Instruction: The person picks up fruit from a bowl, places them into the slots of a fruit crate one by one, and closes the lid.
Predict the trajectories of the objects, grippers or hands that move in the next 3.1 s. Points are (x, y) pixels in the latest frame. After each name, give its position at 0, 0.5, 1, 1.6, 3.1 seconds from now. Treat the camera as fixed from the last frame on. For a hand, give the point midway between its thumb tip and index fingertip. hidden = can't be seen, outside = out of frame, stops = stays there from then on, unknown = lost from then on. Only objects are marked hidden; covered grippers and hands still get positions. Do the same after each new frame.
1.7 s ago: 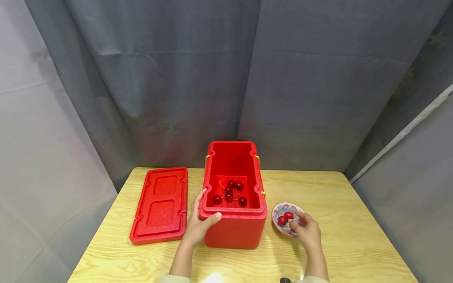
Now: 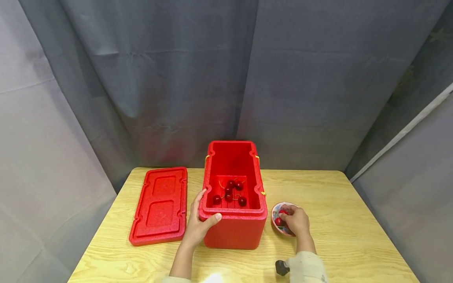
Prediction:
bright red cherry: (282, 213) (285, 209) (291, 202) (289, 184) (249, 156)
right hand: (288, 210) (289, 206) (296, 197) (295, 181) (257, 156)

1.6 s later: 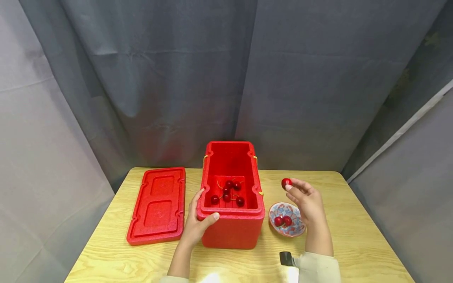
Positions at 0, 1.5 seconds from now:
bright red cherry: (286, 184) (247, 156)
right hand: (292, 181) (255, 156)

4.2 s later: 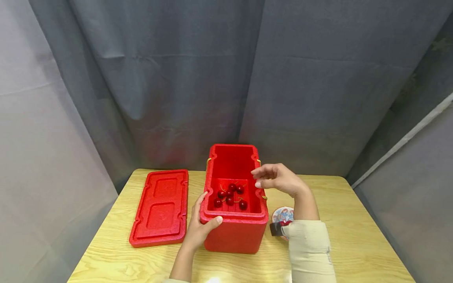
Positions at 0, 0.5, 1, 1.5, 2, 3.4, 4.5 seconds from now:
right hand: (260, 179) (278, 193) (288, 205) (294, 217) (292, 218) (286, 221) (286, 222)

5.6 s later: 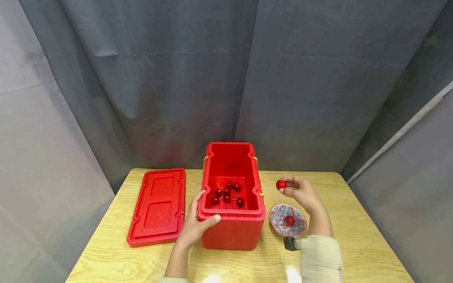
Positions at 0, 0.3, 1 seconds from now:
bright red cherry: (281, 185) (272, 172) (254, 158)
right hand: (286, 184) (277, 173) (258, 158)

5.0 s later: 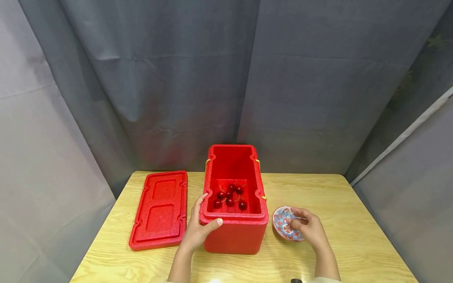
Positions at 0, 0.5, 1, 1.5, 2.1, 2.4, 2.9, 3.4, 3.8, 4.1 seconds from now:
bright red cherry: (293, 223) (293, 222) (286, 220) (282, 218) (285, 215) (289, 209) (286, 198) (281, 181) (270, 171) (260, 166)
right hand: (295, 213) (295, 216) (290, 219) (287, 218) (290, 213) (293, 207) (291, 196) (286, 180) (274, 171) (265, 166)

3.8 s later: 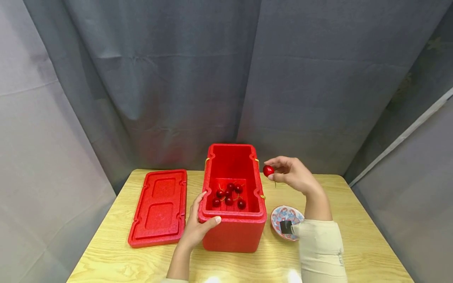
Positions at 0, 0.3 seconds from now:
bright red cherry: (268, 171) (259, 165)
right hand: (272, 171) (264, 166)

